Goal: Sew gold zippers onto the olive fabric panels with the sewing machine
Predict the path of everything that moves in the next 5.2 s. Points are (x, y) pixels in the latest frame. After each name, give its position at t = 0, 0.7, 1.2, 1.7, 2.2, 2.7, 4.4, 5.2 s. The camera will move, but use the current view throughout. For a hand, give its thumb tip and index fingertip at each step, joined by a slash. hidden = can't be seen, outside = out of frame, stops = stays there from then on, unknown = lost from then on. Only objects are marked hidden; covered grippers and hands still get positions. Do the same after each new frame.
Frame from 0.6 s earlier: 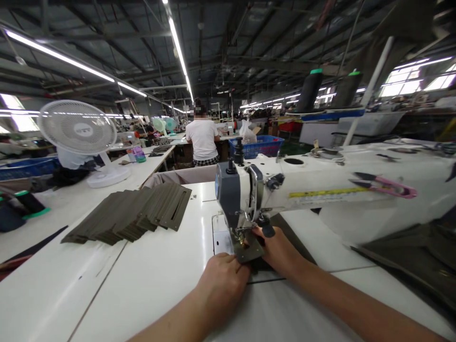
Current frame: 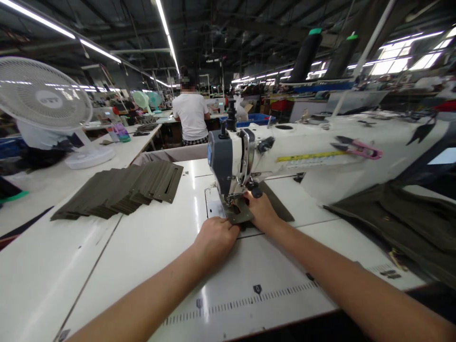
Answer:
olive fabric panel with gold zipper: (247, 209) (252, 200) (259, 203) (254, 198) (250, 197) (249, 199) hidden (268, 212)
left hand: (233, 231)/(235, 234) (235, 237)/(229, 229) (237, 235)/(240, 234) (234, 223)/(237, 224) (230, 210)/(231, 214) (228, 210)/(227, 216) (230, 234)/(232, 251) (298, 255)/(302, 240)
right hand: (240, 203)/(241, 206) (249, 221)/(244, 218) (252, 229)/(243, 230) (250, 219)/(237, 218) (246, 207)/(239, 213) (245, 206)/(240, 215) unknown

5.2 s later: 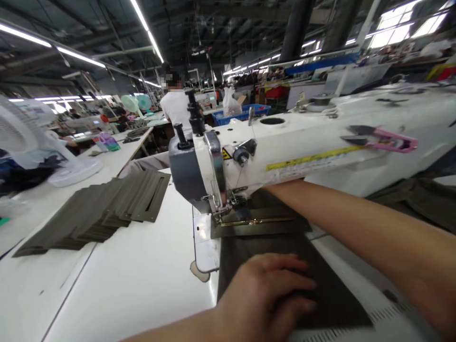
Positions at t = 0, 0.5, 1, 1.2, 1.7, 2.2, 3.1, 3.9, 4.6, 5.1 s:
olive fabric panel with gold zipper: (264, 236) (265, 236) (263, 230) (264, 229) (265, 228) (263, 224) (262, 222) (248, 265) (245, 295) (266, 230)
left hand: (308, 307)/(312, 278) (215, 233)/(221, 231) (219, 241)/(225, 234) (220, 239)/(225, 235) (225, 241)/(227, 236) (219, 234)/(223, 234) (216, 228)/(220, 231) (215, 263)/(225, 266) (232, 258)/(243, 257) (219, 229)/(220, 233)

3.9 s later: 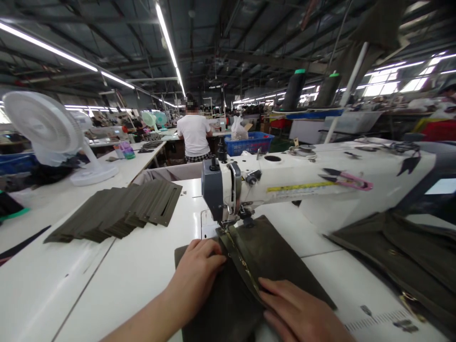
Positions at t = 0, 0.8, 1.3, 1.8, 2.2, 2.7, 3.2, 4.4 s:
olive fabric panel with gold zipper: (249, 266) (249, 277) (266, 235) (254, 276) (260, 283) (264, 283) (266, 286) (263, 268)
left hand: (222, 263)/(230, 267) (238, 255)/(247, 255) (230, 231)/(230, 235) (219, 290)/(239, 274) (225, 265)/(236, 256) (225, 254)/(229, 258) (229, 254)/(235, 249) (229, 283)/(238, 272)
right hand: (273, 307)/(259, 299) (267, 265)/(265, 278) (225, 284)/(234, 274) (249, 234)/(245, 223) (271, 210)/(265, 221) (261, 221)/(263, 224) (241, 247)/(230, 235) (254, 333)/(239, 293)

